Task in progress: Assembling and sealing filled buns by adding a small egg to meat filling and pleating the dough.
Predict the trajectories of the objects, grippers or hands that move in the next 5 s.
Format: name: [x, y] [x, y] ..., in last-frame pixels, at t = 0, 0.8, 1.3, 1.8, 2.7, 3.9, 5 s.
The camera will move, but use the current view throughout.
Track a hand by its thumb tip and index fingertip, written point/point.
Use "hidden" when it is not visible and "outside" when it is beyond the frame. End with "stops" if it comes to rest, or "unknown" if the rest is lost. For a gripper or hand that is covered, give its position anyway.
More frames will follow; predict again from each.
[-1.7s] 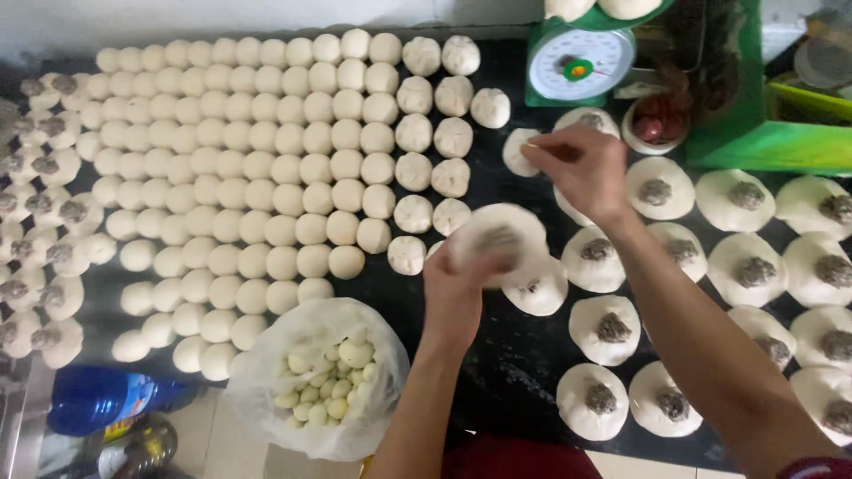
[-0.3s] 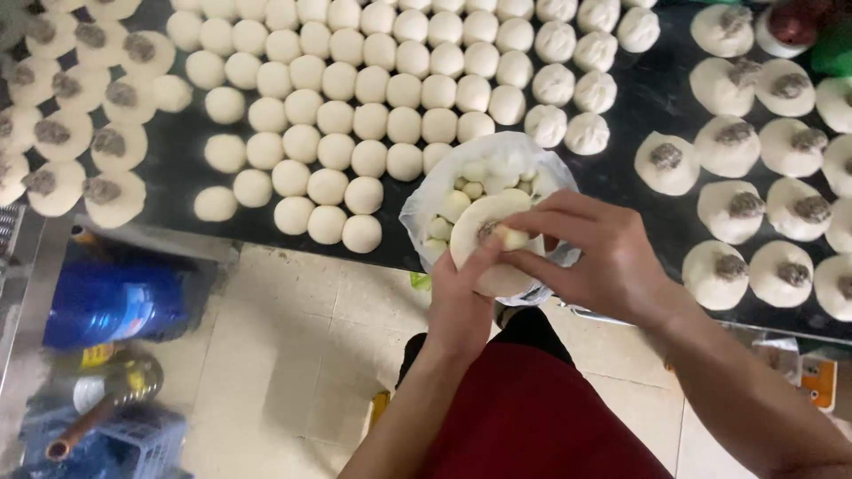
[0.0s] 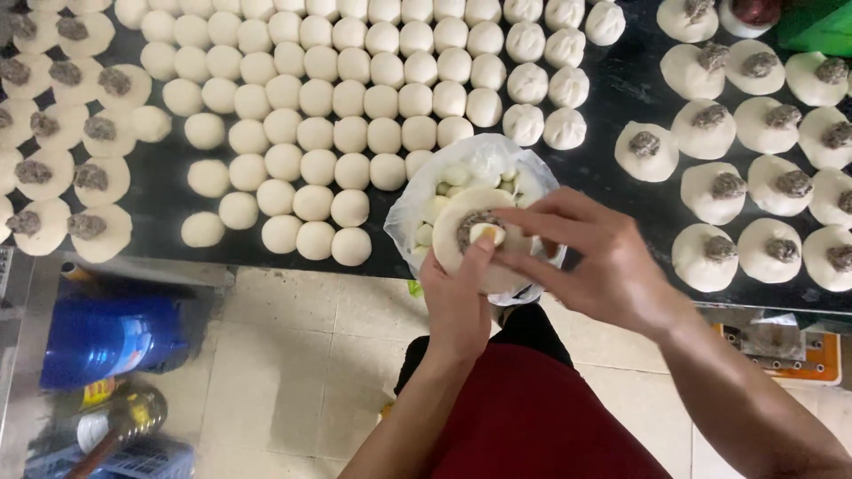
meat-filled dough bun: [479, 237] [504, 244] [514, 270] [521, 264] [544, 272] [541, 249] [617, 63]
left hand: [485, 236]/[481, 212] [515, 238]/[508, 209] [533, 265]/[544, 240] [541, 266]/[545, 244] [523, 256]/[562, 233] [532, 209]/[560, 210] [664, 161]/[656, 164]
right hand: [515, 257]/[504, 221] [571, 250]/[570, 226] [577, 278]/[571, 260] [576, 284]/[569, 266] [594, 278]/[585, 263] [574, 279]/[576, 213] [642, 40]/[647, 36]

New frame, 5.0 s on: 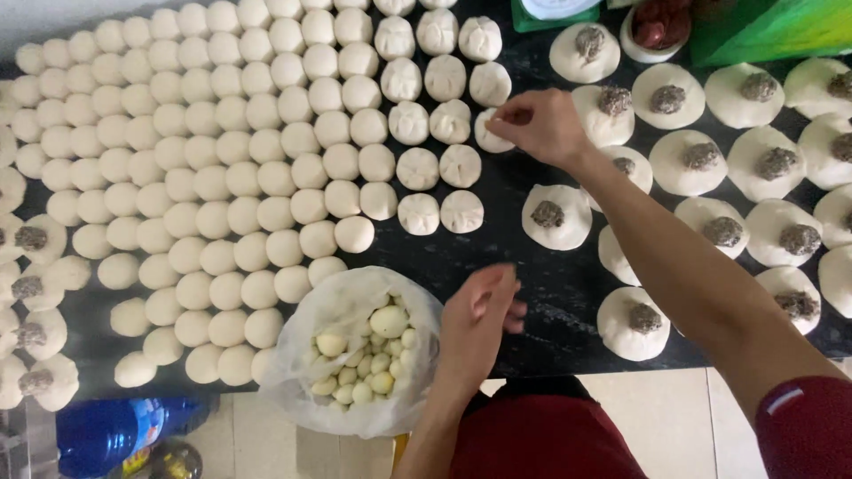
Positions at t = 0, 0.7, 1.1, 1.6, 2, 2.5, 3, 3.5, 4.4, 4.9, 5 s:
meat-filled dough bun: [555, 217] [553, 221] [568, 211] [419, 348] [273, 455] [295, 410] [309, 415] [302, 422] [329, 456] [331, 455] [337, 465]
left hand: [507, 281]/[514, 270] [549, 208]/[520, 219] [596, 225]/[557, 210] [384, 351]/[408, 314] [253, 457]/[278, 423] [273, 412]/[296, 381] [293, 434]/[313, 389] [271, 434]/[297, 388] [329, 462]/[346, 419] [333, 461]/[348, 428] [335, 473]/[351, 432]
right hand: [493, 127]/[501, 117] [490, 129]/[503, 122] [523, 123]/[522, 118] [458, 249]/[454, 237] [324, 329]/[304, 306] [317, 379]/[301, 348] [314, 463]/[283, 448] [342, 463]/[312, 455] [359, 478]/[351, 461] [365, 477]/[350, 461] outside/[342, 460]

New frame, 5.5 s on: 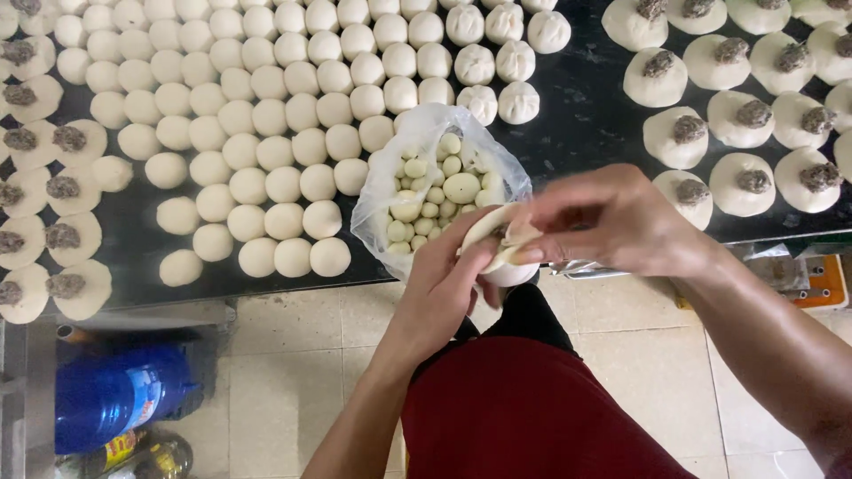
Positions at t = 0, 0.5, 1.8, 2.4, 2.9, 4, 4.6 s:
meat-filled dough bun: [501, 246] [499, 249] [529, 222] [571, 77] [545, 78] stops
meat-filled dough bun: [655, 77] [655, 77] [655, 77] [655, 77] [655, 77] hidden [400, 279]
left hand: [487, 241]/[510, 214] [465, 235]/[493, 210] [506, 176]/[546, 168] [565, 153]/[577, 158] [644, 85]/[634, 100] [701, 86]/[697, 68] [387, 267]/[398, 257]
right hand: [536, 255]/[519, 230] [534, 246]/[525, 229] [564, 226]/[557, 206] [594, 57]/[597, 46] [655, 16]/[642, 4] [773, 19]/[757, 13] [446, 220]/[429, 211]

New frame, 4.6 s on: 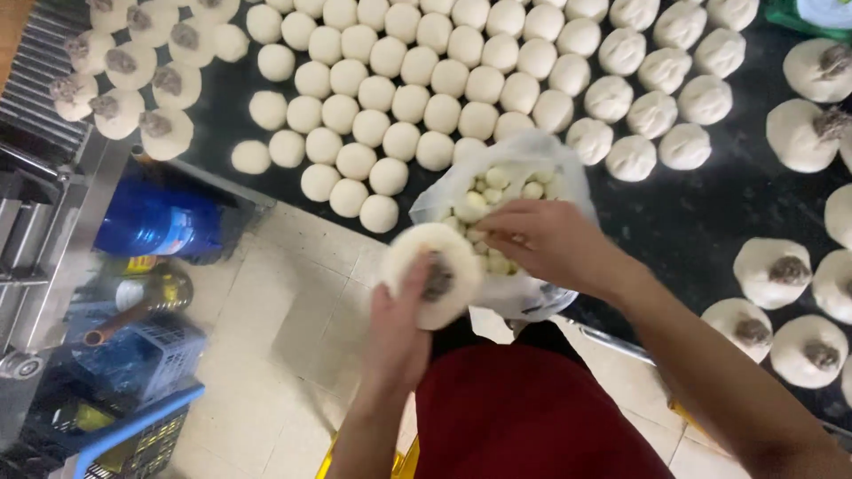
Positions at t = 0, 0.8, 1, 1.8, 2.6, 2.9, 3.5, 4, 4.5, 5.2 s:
meat-filled dough bun: [430, 275] [433, 239] [446, 240] [481, 263] [492, 273] [501, 290] [513, 299] [513, 293] [490, 313] [524, 294]
left hand: [424, 260]/[438, 252] [443, 249]/[452, 223] [450, 242]/[458, 221] [481, 260]/[492, 237] [502, 272]/[512, 247] [503, 294]/[525, 273] [496, 290]/[539, 281] [491, 280]/[529, 260] [448, 251]/[517, 275] [508, 237]/[562, 265]
right hand: [497, 244]/[487, 227] [444, 270]/[439, 234] [466, 282]/[457, 241] [524, 293]/[535, 259] [527, 305]/[532, 276] [529, 314]/[527, 274] [542, 324]/[540, 283] [538, 317]/[537, 297] [512, 342]/[507, 322] [537, 333]/[540, 315]

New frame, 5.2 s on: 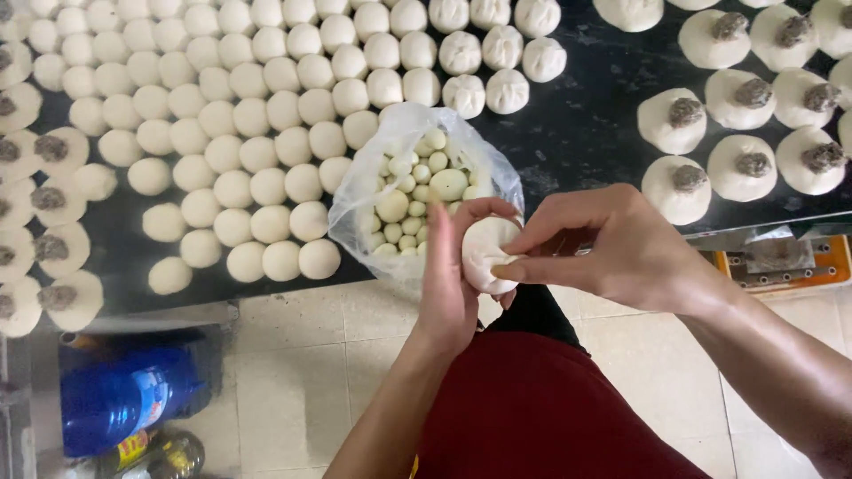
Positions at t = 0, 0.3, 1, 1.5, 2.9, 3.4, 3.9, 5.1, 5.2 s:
meat-filled dough bun: [494, 254] [567, 173] [536, 111] stops
meat-filled dough bun: [672, 120] [672, 120] [675, 121] [676, 122] [670, 86] [383, 261] [359, 271] [405, 245] [410, 248]
left hand: [447, 208]/[510, 209] [464, 195]/[493, 187] [622, 136]/[618, 137] [671, 99]/[639, 111] [694, 125]/[653, 91] [327, 263]/[354, 220] [323, 270]/[351, 235] [412, 238]/[405, 212] [420, 241]/[410, 210]
right hand: [521, 277]/[515, 260] [589, 180]/[589, 172] [629, 72]/[620, 61] [753, 50]/[742, 40] [750, 78]/[666, 89] [432, 176]/[419, 156] [405, 193]/[398, 167] [473, 249]/[460, 212] [481, 245]/[469, 221]

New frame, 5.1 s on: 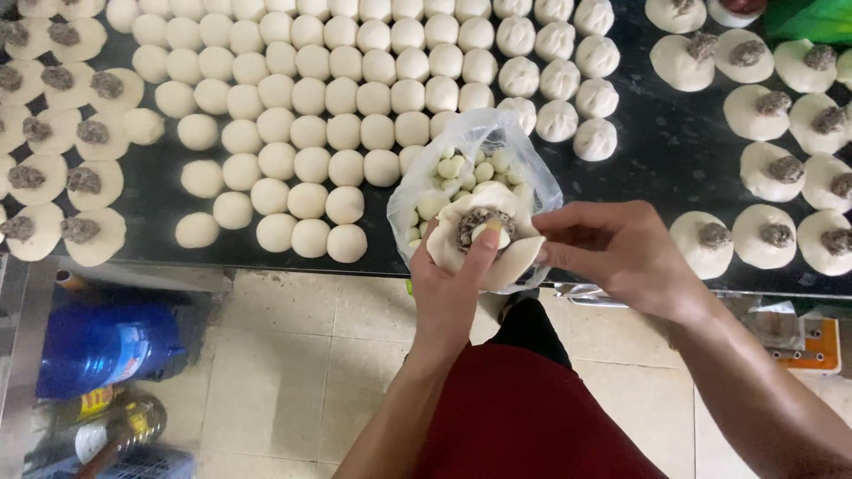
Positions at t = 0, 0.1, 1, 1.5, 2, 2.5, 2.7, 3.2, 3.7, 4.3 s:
meat-filled dough bun: [485, 237] [491, 240] [504, 252] [513, 253] [526, 268] [520, 269] [512, 268] [517, 259] [558, 270] [551, 141]
left hand: [489, 232]/[479, 207] [498, 237]/[488, 206] [518, 251]/[519, 222] [515, 243]/[520, 220] [516, 253]/[545, 236] [514, 258]/[532, 225] [513, 267]/[537, 229] [472, 218]/[519, 221] [496, 214]/[546, 214] [516, 236]/[539, 239]
right hand: [542, 255]/[534, 217] [551, 252]/[544, 227] [556, 268]/[549, 251] [555, 263]/[547, 247] [562, 269]/[541, 238] [555, 279]/[540, 256] [548, 286]/[529, 266] [531, 300]/[529, 225] [590, 277]/[589, 262] [556, 144]/[559, 137]

